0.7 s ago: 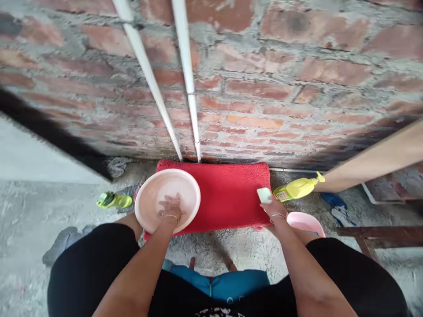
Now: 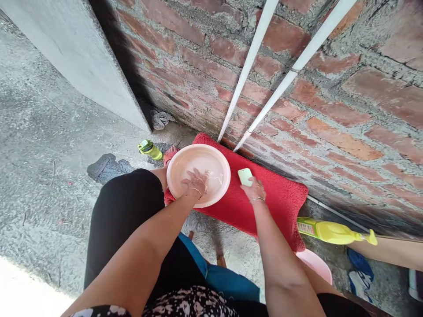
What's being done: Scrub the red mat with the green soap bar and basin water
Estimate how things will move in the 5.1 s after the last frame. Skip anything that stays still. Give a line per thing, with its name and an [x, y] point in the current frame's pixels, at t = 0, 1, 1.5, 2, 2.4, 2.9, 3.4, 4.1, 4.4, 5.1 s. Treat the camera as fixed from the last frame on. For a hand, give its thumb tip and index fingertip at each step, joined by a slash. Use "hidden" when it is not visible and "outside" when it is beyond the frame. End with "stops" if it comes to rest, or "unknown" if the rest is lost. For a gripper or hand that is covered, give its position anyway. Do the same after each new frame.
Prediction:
pale green soap bar scrubber: [245, 177] [239, 161] [306, 210] [221, 203] [259, 220] [229, 218] [235, 214] [242, 208] [251, 216] [258, 220]
right hand: [242, 185]/[249, 180] [239, 173]/[242, 165] [298, 211]/[303, 212] [220, 219]/[223, 208] [256, 234]/[258, 225] [232, 233]/[233, 212] unknown

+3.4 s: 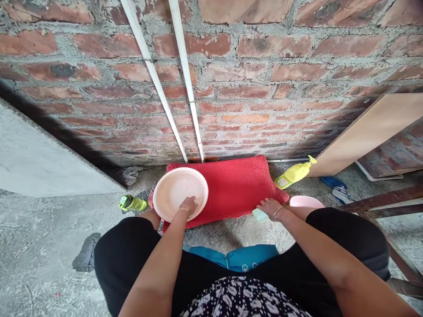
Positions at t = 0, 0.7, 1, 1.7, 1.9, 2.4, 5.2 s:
pale green soap bar scrubber: [229, 207] [232, 200] [242, 201] [247, 199] [226, 195] [253, 193] hidden
left hand: [196, 205]/[196, 199] [190, 200]/[187, 192] [192, 196]/[189, 191] [186, 205]/[188, 202] [186, 199]/[189, 194] [197, 200]/[193, 183] [190, 203]/[190, 184]

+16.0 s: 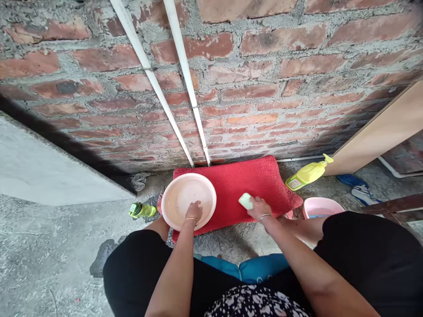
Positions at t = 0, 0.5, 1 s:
pale green soap bar scrubber: [247, 202] [228, 217] [272, 205]
right hand: [251, 212]/[250, 204] [234, 228]/[231, 216] [270, 214]/[274, 208]

